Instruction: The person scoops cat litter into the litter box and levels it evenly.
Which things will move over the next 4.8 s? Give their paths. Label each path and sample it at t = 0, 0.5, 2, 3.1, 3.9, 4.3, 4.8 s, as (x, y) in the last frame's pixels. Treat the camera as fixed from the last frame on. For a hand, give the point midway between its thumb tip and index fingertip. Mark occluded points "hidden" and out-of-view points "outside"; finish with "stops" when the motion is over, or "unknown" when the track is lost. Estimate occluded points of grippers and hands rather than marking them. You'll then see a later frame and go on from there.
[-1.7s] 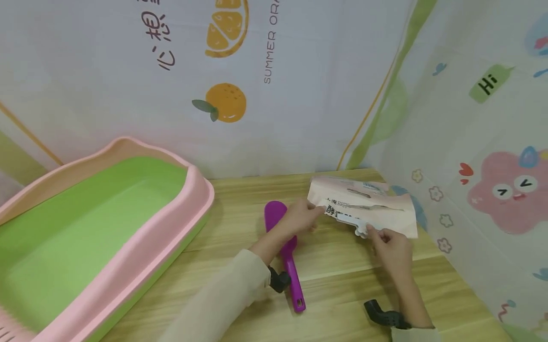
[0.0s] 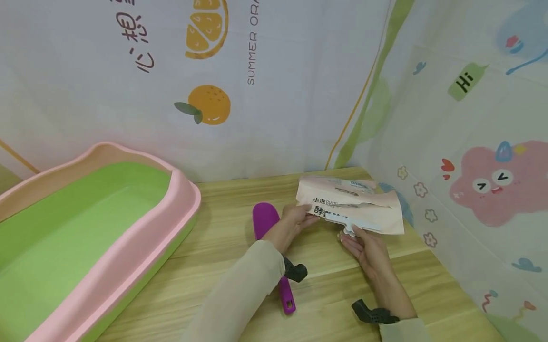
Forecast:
white bag clip: (347, 223) (348, 223) (350, 229) (333, 243) (326, 246) stops
right hand: (348, 227) (350, 227) (349, 233) (330, 247) (323, 250) stops

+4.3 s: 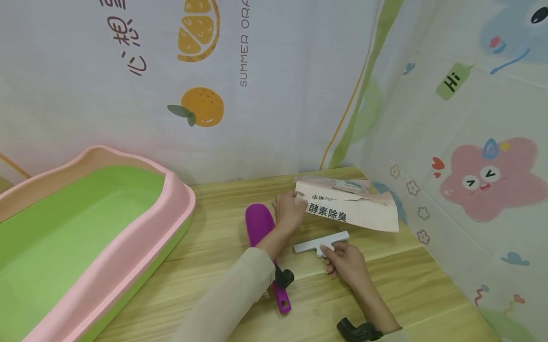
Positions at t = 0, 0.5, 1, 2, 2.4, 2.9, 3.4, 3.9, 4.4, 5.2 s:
white bag clip: (321, 243) (319, 245) (312, 251) stops
left hand: (300, 198) (303, 201) (304, 201) (307, 206) (306, 210) (305, 213) (306, 213) (308, 217) (309, 215) (305, 206)
right hand: (319, 250) (317, 252) (315, 256) (317, 250) (330, 235) (359, 201) (360, 205) (360, 215) (355, 222) (357, 215)

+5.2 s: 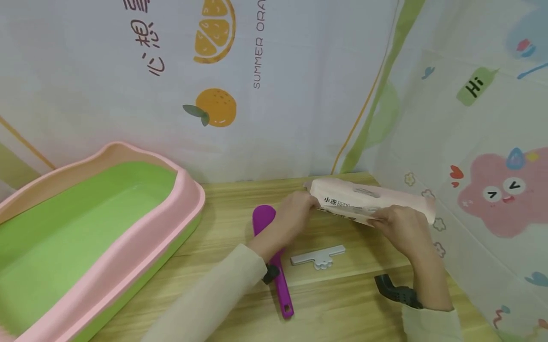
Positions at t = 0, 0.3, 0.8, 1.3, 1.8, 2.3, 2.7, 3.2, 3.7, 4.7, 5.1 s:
pale pink cat litter bag: (364, 202) (365, 200) (361, 200) (354, 203) (352, 208) (347, 210) (345, 211) (344, 213) (343, 214) (337, 220) (338, 223)
left hand: (313, 209) (309, 201) (300, 191) (326, 220) (333, 218) (331, 219) (331, 221) (332, 222) (333, 229) (324, 241) (327, 234)
right hand: (367, 222) (364, 214) (356, 210) (348, 216) (345, 221) (344, 227) (339, 222) (339, 226) (340, 222) (344, 223) (345, 225)

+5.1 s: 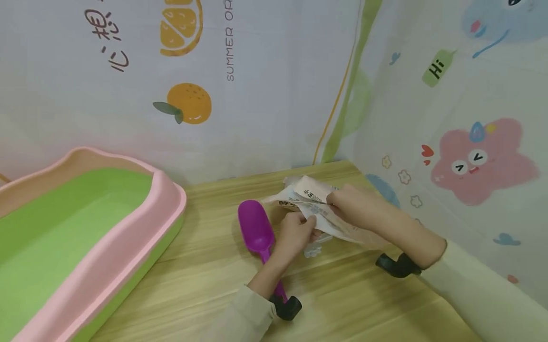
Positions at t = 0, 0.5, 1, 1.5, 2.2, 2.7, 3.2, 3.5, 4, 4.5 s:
purple plastic scoop: (261, 242) (261, 242) (261, 242) (261, 242) (261, 242) (261, 243) (265, 236) (263, 237) (255, 232) (258, 237)
pale pink cat litter bag: (324, 209) (326, 210) (328, 208) (333, 206) (330, 199) (328, 202) (328, 204) (328, 205) (326, 209) (327, 211)
left hand: (313, 222) (308, 230) (307, 242) (304, 250) (289, 251) (275, 286) (257, 282) (246, 274) (232, 266) (226, 278)
right hand: (330, 210) (327, 205) (331, 190) (341, 174) (347, 162) (343, 167) (341, 171) (340, 174) (341, 179) (337, 181)

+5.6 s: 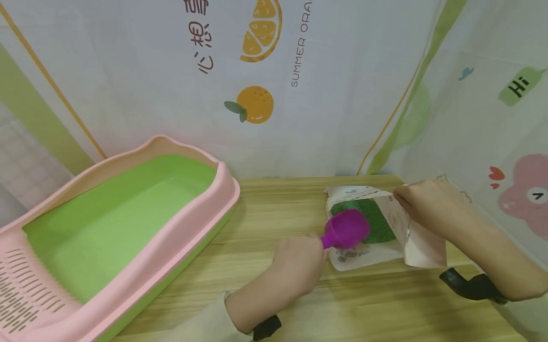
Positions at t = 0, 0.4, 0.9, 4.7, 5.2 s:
purple plastic scoop: (337, 236) (339, 245) (340, 247) (359, 235) (358, 233)
left hand: (316, 257) (321, 254) (323, 262) (361, 256) (361, 256)

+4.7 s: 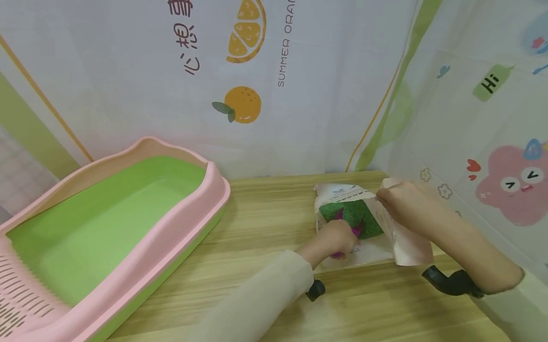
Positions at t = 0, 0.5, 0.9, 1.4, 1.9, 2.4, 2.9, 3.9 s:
purple plastic scoop: (347, 229) (346, 227) (345, 228) (346, 227) (342, 223) (344, 225) (343, 234) (307, 246)
left hand: (349, 249) (350, 249) (341, 246) (344, 247) (342, 242) (340, 245) (334, 260) (292, 275)

